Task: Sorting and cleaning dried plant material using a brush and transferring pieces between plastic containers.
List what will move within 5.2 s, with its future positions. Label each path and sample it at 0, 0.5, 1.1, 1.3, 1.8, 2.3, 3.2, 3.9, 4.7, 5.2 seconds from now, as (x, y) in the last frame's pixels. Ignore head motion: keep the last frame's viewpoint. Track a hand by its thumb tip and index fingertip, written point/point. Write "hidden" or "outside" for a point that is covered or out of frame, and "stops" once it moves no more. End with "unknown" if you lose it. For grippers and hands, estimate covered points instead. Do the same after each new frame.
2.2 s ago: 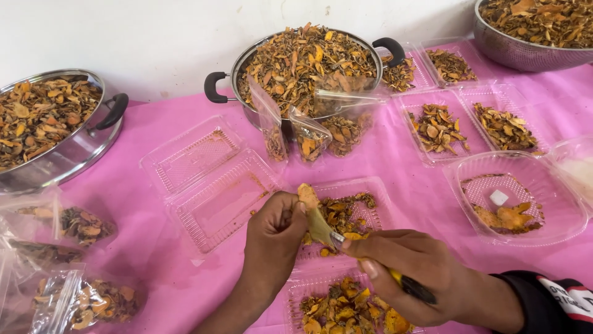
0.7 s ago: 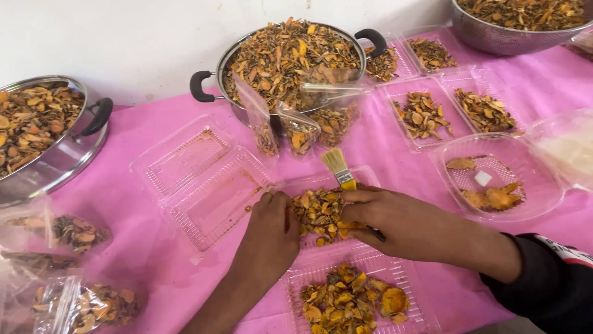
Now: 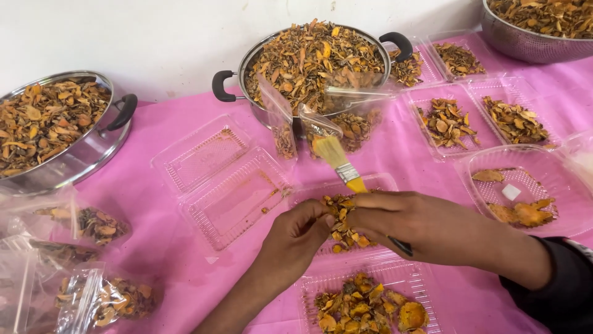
yellow-handled paintbrush: (359, 188) (360, 198) (381, 197) (379, 210) (387, 221) (402, 216) (359, 200) (356, 199) (375, 198) (409, 213)
small orange dried slice: hidden (339, 220) (316, 202) (315, 200) (317, 201) (317, 201) (347, 225) hidden hidden hidden
small pale dried slice: hidden hidden hidden hidden hidden hidden hidden hidden (338, 224) (326, 217)
left hand: (332, 216)/(331, 232) (340, 228)/(337, 240) (317, 210)/(305, 228) (316, 207)/(298, 226) (317, 207)/(309, 226) (317, 208)/(308, 227) (350, 238)/(348, 245) (344, 238)/(341, 243) (334, 229)/(325, 243) (325, 221)/(328, 223)
right hand: (361, 236)/(344, 226) (379, 233)/(342, 228) (396, 212)/(362, 183) (403, 225)/(366, 202) (407, 236)/(375, 214) (424, 205)/(389, 208) (359, 226)/(346, 220) (355, 244)/(347, 242) (367, 210)/(353, 223) (460, 217)/(396, 203)

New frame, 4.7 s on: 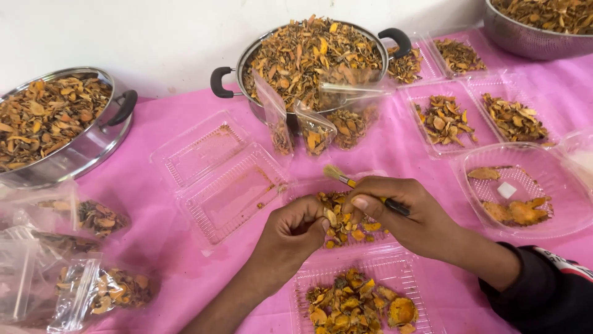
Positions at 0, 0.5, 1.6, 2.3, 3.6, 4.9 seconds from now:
yellow-handled paintbrush: (365, 191) (396, 205) (358, 192) (397, 187) (336, 194) (365, 226)
small pale dried slice: (330, 217) (319, 209) (338, 204) hidden hidden hidden
narrow orange dried slice: hidden hidden hidden hidden (316, 204) (306, 194)
left hand: (327, 222)/(317, 235) (318, 214)/(320, 215) (331, 220)/(334, 227) (302, 214)/(304, 220) (314, 204)/(307, 222) (303, 199)/(299, 217)
right hand: (356, 202)/(344, 215) (444, 209)/(385, 196) (360, 224)/(345, 202) (395, 220)/(385, 216) (335, 226)/(323, 209) (385, 225)/(358, 215)

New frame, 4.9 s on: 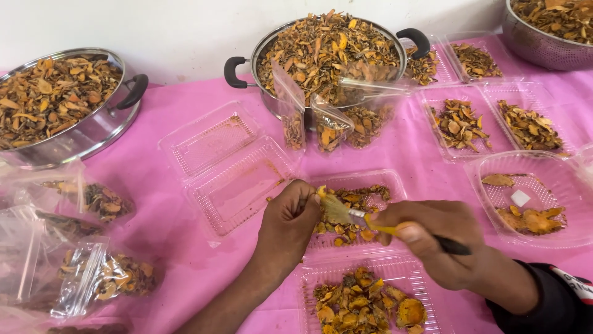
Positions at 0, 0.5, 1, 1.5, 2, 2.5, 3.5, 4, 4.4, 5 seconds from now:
yellow-handled paintbrush: (387, 228) (388, 230) (385, 188) (375, 190) (371, 198) (418, 202) (381, 243) (396, 196) (527, 160) (357, 189)
narrow orange dried slice: (322, 192) (321, 191) (325, 196) (346, 204) (343, 205) (323, 195) (317, 187) (373, 205) (426, 204) (498, 202)
left hand: (318, 198)/(313, 215) (318, 197)/(310, 216) (318, 198)/(312, 215) (340, 217)/(342, 216) (341, 229)/(338, 231) (320, 210)/(315, 214) (314, 200)/(309, 209) (344, 221)/(342, 225) (305, 204)/(307, 192) (297, 213)/(300, 213)
right hand: (410, 228)/(379, 217) (412, 233)/(383, 218) (391, 222)/(372, 201) (365, 213)/(356, 206) (359, 211)/(352, 206) (423, 208)/(398, 187) (392, 255)/(369, 234) (381, 217)/(373, 195) (503, 171)/(496, 166) (355, 221)/(354, 219)

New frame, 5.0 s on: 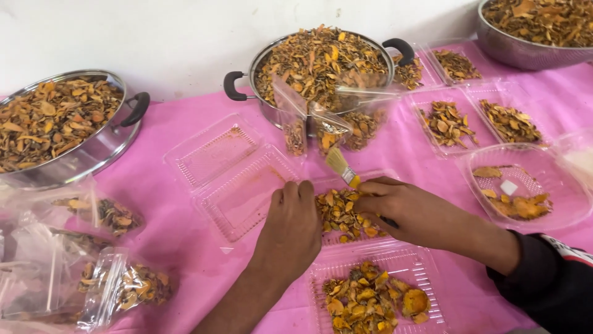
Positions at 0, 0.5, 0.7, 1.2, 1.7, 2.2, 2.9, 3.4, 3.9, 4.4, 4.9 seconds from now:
yellow-handled paintbrush: (360, 187) (365, 176) (366, 182) (386, 172) (390, 202) (389, 212) (358, 188) (391, 183) (390, 219) (378, 164) (509, 163)
angular orange dried slice: hidden (347, 201) (347, 203) (329, 199) (320, 194) (315, 190) (343, 203) (330, 191) (319, 185) (339, 195) hidden
left hand: (304, 214)/(307, 215) (339, 213)/(340, 217) (338, 216)/(340, 221) (324, 208)/(323, 216) (314, 204)/(307, 212) (312, 201)/(309, 209) (338, 210)/(340, 213) (328, 199)/(327, 211) (316, 192)/(322, 203) (335, 203)/(341, 210) (338, 216)/(332, 219)
right hand: (361, 217)/(359, 215) (351, 196)/(352, 199) (352, 201)/(351, 203) (391, 178)/(360, 163) (411, 220)/(375, 203) (407, 225)/(374, 206) (359, 211)/(348, 202) (389, 191)/(379, 170) (396, 222)/(373, 210) (365, 200)/(353, 174) (481, 168)/(480, 166)

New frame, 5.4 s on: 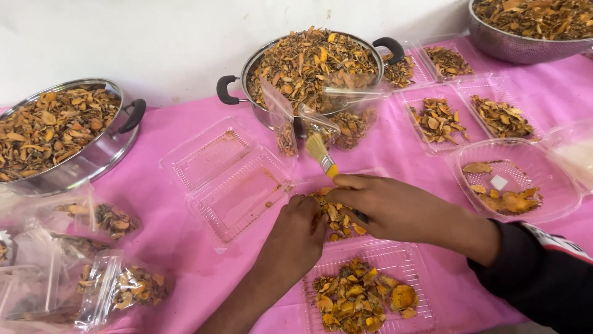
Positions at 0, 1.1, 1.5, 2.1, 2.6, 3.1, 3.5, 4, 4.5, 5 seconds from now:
yellow-handled paintbrush: (335, 176) (355, 186) (381, 207) (367, 227) (358, 234) (357, 183) (353, 182) (357, 186) (379, 205) (381, 204)
small round beige dried slice: hidden hidden (308, 193) (307, 195) (308, 193) (315, 197) (336, 202) (342, 207) (311, 198) (311, 197)
left hand: (322, 219)/(320, 228) (325, 211)/(317, 225) (309, 207)/(299, 218) (312, 211)/(303, 218) (309, 211)/(302, 216) (316, 204)/(311, 217) (331, 212)/(329, 223) (335, 218)/(335, 226) (310, 201)/(309, 212) (310, 203)/(306, 214)
right hand: (360, 215)/(322, 198) (347, 196)/(335, 191) (396, 221)/(377, 199) (374, 237)/(354, 223) (366, 247)/(350, 228) (370, 220)/(344, 203) (349, 204)/(340, 200) (346, 200)/(342, 199) (395, 201)/(370, 190) (389, 213)/(363, 198)

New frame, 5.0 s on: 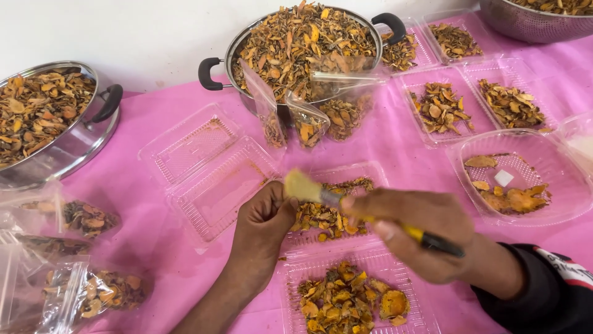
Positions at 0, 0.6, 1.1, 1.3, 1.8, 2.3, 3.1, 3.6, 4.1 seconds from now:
yellow-handled paintbrush: (369, 213) (377, 216) (372, 209) (346, 190) (506, 158) (394, 157) (364, 181) (361, 190) (373, 195)
small round beige dried slice: (294, 199) (301, 196) (301, 198) (321, 211) (412, 196) (503, 181) stops
yellow-orange dried slice: hidden hidden hidden hidden hidden hidden hidden (313, 205) (304, 196)
left hand: (295, 204)/(290, 217) (297, 203)/(289, 221) (297, 206)/(288, 221) (315, 220)/(312, 228) (284, 205)/(290, 195) (285, 213)/(295, 206) (309, 205)/(313, 212) (314, 213)/(328, 196) (305, 204)/(320, 189)
right hand: (378, 226)/(349, 206) (389, 235)/(362, 205) (368, 220)/(355, 207) (341, 219)/(327, 195) (471, 166)/(471, 157) (377, 199)/(352, 190) (337, 211)/(328, 201) (329, 222)/(320, 207) (355, 218)/(340, 190)

